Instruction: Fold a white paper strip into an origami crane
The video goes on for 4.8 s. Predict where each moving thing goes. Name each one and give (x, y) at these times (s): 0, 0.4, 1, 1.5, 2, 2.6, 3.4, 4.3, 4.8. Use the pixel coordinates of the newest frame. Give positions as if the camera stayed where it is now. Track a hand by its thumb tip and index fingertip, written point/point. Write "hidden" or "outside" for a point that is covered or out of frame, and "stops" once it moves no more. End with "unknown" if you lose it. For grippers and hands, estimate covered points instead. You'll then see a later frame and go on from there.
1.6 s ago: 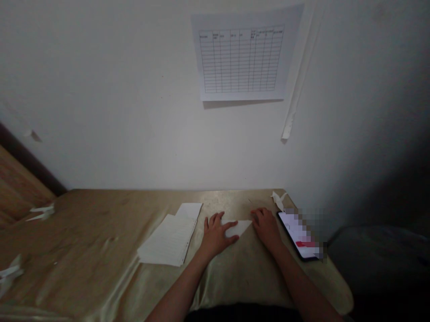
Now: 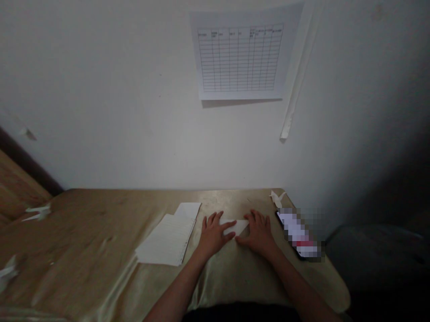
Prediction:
folded white origami paper: (236, 228) (236, 228) (237, 228) (236, 228) (234, 228) (234, 224) (233, 232) (237, 237) (242, 239)
right hand: (238, 237)/(245, 218) (238, 235)/(244, 218) (249, 223)/(246, 217) (255, 220)/(247, 216) (250, 229)/(239, 225) (243, 222)/(240, 224) (245, 220)/(244, 220) (250, 222)/(247, 221) (249, 219)/(249, 218)

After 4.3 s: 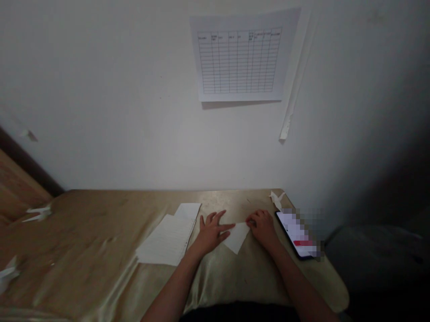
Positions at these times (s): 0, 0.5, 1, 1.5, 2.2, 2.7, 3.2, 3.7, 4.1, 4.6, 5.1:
folded white origami paper: (236, 237) (241, 240) (234, 231) (231, 229) (230, 226) (233, 229) stops
left hand: (227, 234)/(235, 226) (233, 241)/(239, 230) (229, 231)/(229, 223) (223, 228)/(226, 220) (221, 227)/(225, 217) (230, 236)/(231, 222) (232, 241)/(231, 222) (231, 240)/(231, 222) (231, 237)/(230, 223) (233, 238)/(230, 223) (233, 240)/(230, 223)
right hand: (249, 222)/(247, 222) (249, 219)/(248, 219) (239, 231)/(237, 222) (237, 242)/(235, 230) (241, 233)/(238, 234) (245, 222)/(242, 224) stops

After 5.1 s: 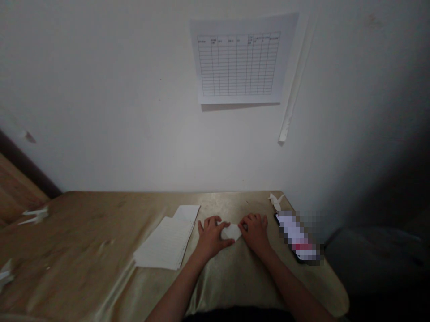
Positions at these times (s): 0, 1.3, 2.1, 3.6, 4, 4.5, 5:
right hand: (241, 224)/(241, 226) (241, 222)/(241, 223) (242, 223)/(241, 224) (253, 220)/(249, 216) (253, 218)/(249, 218) (251, 223)/(248, 219) (245, 232)/(245, 219)

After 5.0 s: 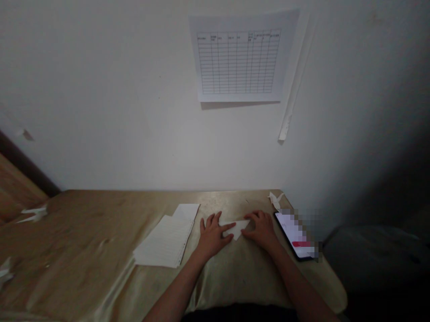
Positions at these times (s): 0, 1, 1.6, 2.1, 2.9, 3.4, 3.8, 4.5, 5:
right hand: (244, 231)/(245, 218) (239, 237)/(241, 219) (245, 230)/(242, 219) (251, 223)/(244, 218) (253, 221)/(244, 217) (248, 226)/(243, 217) (241, 235)/(240, 219) (237, 239)/(240, 220) (245, 229)/(242, 220)

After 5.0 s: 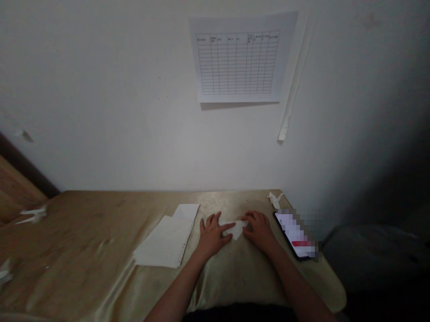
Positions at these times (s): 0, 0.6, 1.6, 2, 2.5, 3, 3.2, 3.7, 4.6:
folded white origami paper: (236, 230) (236, 229) (236, 229) (235, 229) (240, 214) (238, 218) stops
left hand: (231, 237)/(234, 224) (231, 237)/(234, 224) (230, 237)/(230, 220) (230, 236)/(234, 219) (230, 231)/(232, 217) (234, 232)/(237, 218) (234, 228)/(237, 216) (240, 220)/(239, 212) (238, 225)/(237, 214)
right hand: (245, 229)/(242, 220) (252, 222)/(244, 218) (252, 221)/(244, 218) (243, 224)/(240, 223) (246, 216)/(246, 216) (239, 221)/(239, 221) (242, 218)/(240, 217) (241, 216)/(242, 215) (240, 215)/(240, 214)

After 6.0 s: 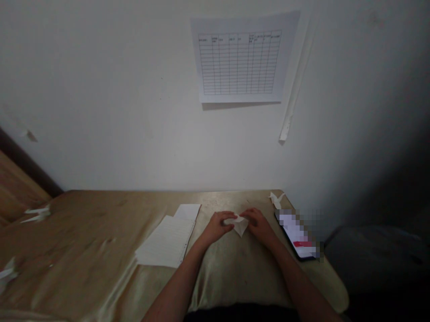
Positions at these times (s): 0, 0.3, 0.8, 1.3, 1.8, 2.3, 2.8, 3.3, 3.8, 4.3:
left hand: (232, 227)/(237, 218) (231, 228)/(237, 219) (235, 227)/(237, 221) (237, 231)/(237, 221) (237, 232)/(238, 221) (238, 232)/(237, 221) (238, 239)/(238, 222) (239, 240)/(238, 223) (236, 231)/(238, 222) (235, 226)/(237, 215)
right hand: (251, 225)/(239, 217) (250, 226)/(239, 221) (243, 227)/(239, 226) (246, 223)/(241, 221) (247, 224)/(241, 220) (246, 225)/(241, 220) (246, 224)/(241, 220) (243, 229)/(240, 220) stops

